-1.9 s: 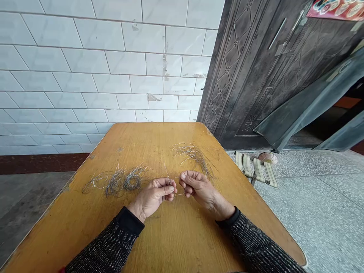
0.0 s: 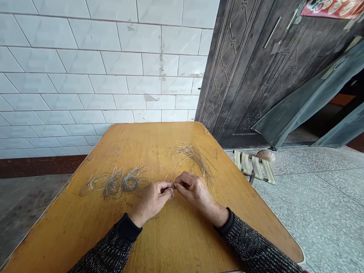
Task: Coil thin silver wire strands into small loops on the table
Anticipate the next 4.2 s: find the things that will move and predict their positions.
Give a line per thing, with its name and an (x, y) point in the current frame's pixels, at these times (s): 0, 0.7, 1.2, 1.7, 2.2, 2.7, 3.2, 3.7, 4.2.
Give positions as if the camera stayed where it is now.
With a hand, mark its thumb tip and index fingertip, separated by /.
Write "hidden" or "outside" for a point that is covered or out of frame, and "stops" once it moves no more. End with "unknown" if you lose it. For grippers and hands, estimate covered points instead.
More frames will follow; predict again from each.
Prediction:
left hand: (173, 191)/(172, 200) (171, 185)/(174, 188) (171, 185)/(174, 184) (173, 190)/(175, 194) (173, 187)/(173, 188) (173, 186)/(175, 187) (174, 186)/(175, 187) (175, 184)/(173, 190) (175, 183)/(172, 187)
right hand: (177, 184)/(177, 188) (174, 180)/(177, 183) (175, 179)/(178, 183) (179, 182)/(171, 178) (180, 181)/(175, 175) (180, 179)/(176, 175) (184, 178)/(178, 176) (177, 187)/(174, 183) (180, 181)/(177, 176)

